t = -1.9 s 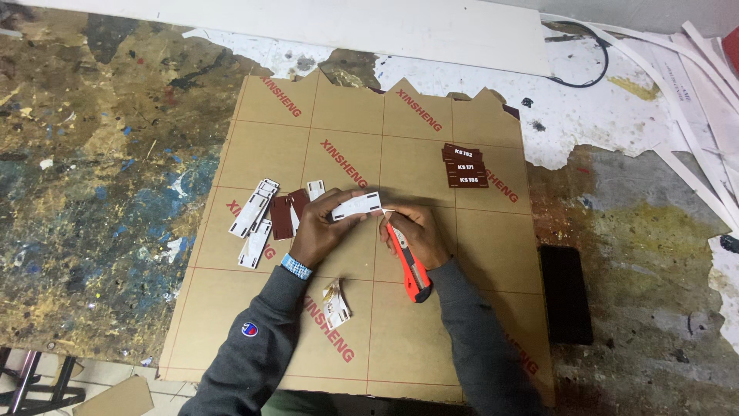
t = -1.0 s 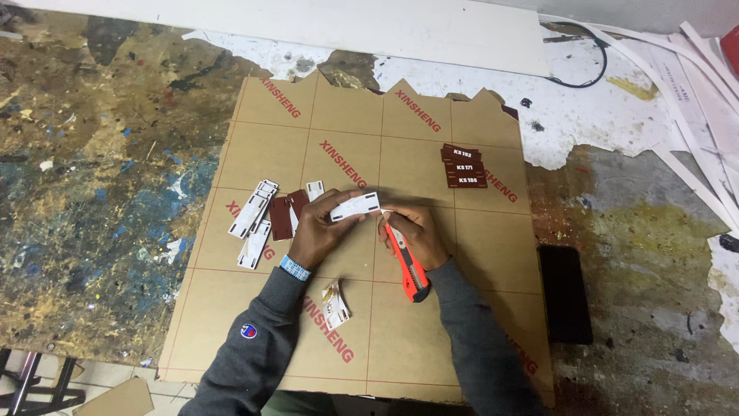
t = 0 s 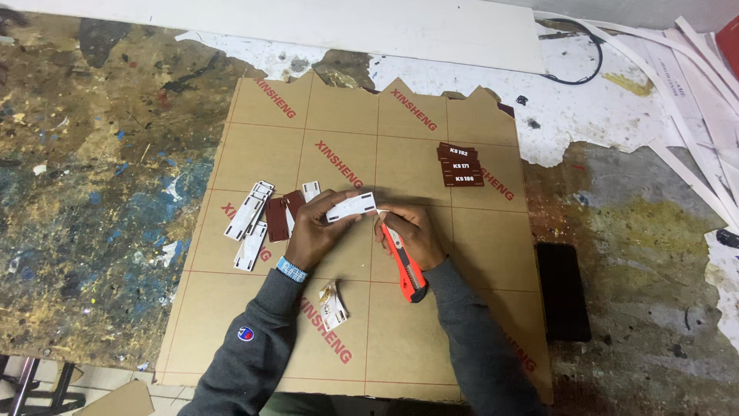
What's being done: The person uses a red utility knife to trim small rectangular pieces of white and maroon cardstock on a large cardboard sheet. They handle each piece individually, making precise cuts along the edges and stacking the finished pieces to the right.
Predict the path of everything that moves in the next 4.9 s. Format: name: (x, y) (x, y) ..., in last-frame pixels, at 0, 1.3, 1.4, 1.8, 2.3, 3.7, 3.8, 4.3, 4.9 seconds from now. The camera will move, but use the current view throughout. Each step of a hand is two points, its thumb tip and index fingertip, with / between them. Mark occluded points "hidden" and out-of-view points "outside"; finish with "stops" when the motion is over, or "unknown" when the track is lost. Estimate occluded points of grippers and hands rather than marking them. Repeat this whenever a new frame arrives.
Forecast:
maroon KS 167 tag: (351, 207) (352, 207) (352, 208) (354, 217) (352, 220) stops
left hand: (362, 214)/(358, 192) (361, 215)/(359, 193) (362, 217)/(360, 195) (362, 225)/(365, 204) (358, 227)/(362, 207) stops
right hand: (381, 215)/(369, 215) (383, 217)/(370, 217) (387, 210)/(375, 209) (385, 216)/(370, 212) (382, 217)/(367, 219) (384, 221)/(369, 220) (384, 222)/(369, 221) (383, 221)/(372, 231) (384, 224)/(373, 230)

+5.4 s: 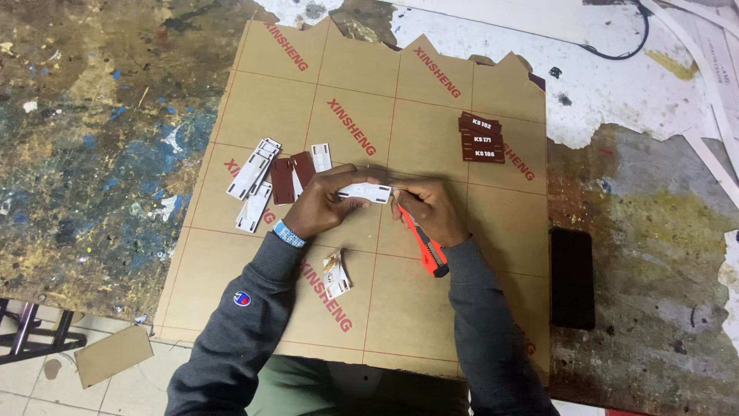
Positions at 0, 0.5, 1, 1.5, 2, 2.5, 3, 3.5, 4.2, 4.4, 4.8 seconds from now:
red utility knife: (421, 237) (423, 238) (418, 241) (418, 240) (423, 240) (404, 238) stops
right hand: (398, 195)/(394, 214) (395, 195)/(391, 216) (390, 196)/(383, 211) (390, 200)/(379, 190) (395, 198)/(388, 171) (391, 185)/(393, 165) (388, 185)/(388, 183) (386, 186)/(386, 185) (387, 191)/(391, 191) (390, 187)/(391, 184) (385, 188)/(391, 177)

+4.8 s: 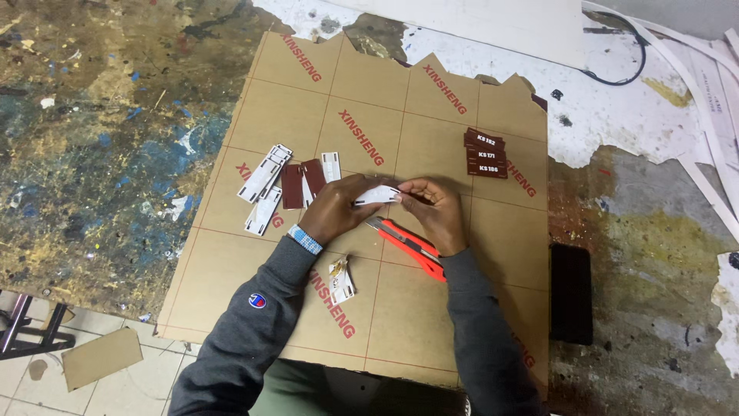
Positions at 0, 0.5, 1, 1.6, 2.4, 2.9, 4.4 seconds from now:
right hand: (393, 198)/(399, 187) (395, 199)/(398, 202) (394, 199)/(396, 202) (396, 196)/(396, 198) (394, 196)/(396, 202) (396, 196)/(395, 200) (400, 200)/(399, 207)

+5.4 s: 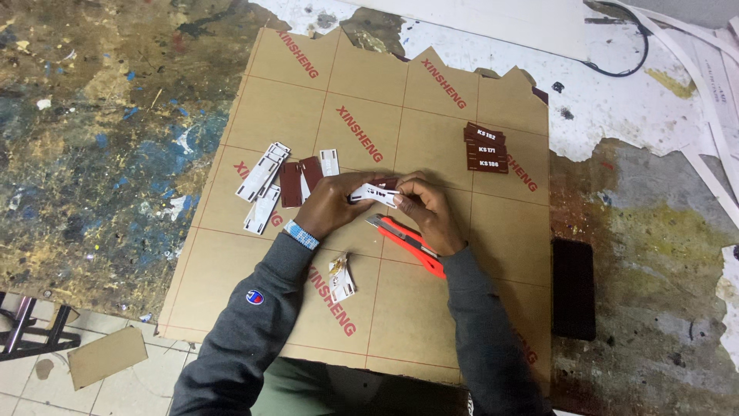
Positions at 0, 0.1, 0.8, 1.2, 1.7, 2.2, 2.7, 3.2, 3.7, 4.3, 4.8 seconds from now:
maroon KS 167 tag: (376, 185) (376, 184) (376, 184) (375, 183) (374, 183) (370, 183) (367, 182) (358, 170) (360, 172) (366, 179) (380, 194)
white peel-off film: (375, 194) (374, 192) (375, 192) (374, 193) (374, 196) (375, 199) (375, 203) (364, 277) (338, 276) stops
left hand: (380, 200)/(388, 171) (379, 198)/(386, 169) (377, 198)/(388, 171) (375, 199)/(385, 171) (370, 202)/(382, 171) (370, 201)/(382, 168) (373, 199)/(377, 167) (369, 182)/(364, 155) (370, 183)/(366, 159) (376, 190)/(375, 164) (385, 208)/(393, 179)
right hand: (396, 194)/(396, 200) (396, 191)/(399, 198) (393, 196)/(397, 202) (395, 194)/(398, 203) (394, 198)/(396, 205) (394, 202)/(396, 207) (396, 207)/(395, 210) (370, 258)/(374, 261) (334, 279)/(345, 267) (386, 197)/(385, 194) (393, 198)/(398, 192)

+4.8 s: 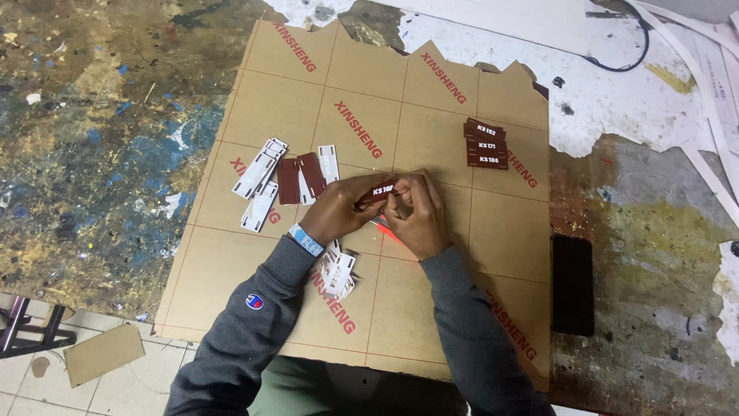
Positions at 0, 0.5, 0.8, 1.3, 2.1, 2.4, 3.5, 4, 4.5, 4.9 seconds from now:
red utility knife: (388, 231) (388, 231) (388, 231) (388, 231) (388, 231) (388, 231) (408, 239) (424, 225) (404, 236) (400, 237)
maroon KS 167 tag: (380, 191) (381, 193) (381, 194) (381, 194) (380, 192) (375, 185) (363, 169) (363, 169) (375, 177) (379, 182)
left hand: (385, 205)/(393, 175) (383, 206)/(394, 179) (384, 205)/(394, 177) (383, 205)/(396, 176) (383, 205)/(393, 179) (380, 196)/(389, 169) (371, 183)/(370, 157) (374, 183)/(372, 155) (382, 191)/(386, 164) (383, 194)/(388, 166)
right hand: (393, 195)/(398, 189) (392, 198)/(395, 194) (395, 197)/(395, 195) (397, 196)/(396, 197) (396, 196)/(397, 196) (395, 199)/(396, 198) (377, 231)/(405, 225) (398, 195)/(403, 199) (394, 189)/(380, 201) (390, 191)/(379, 205)

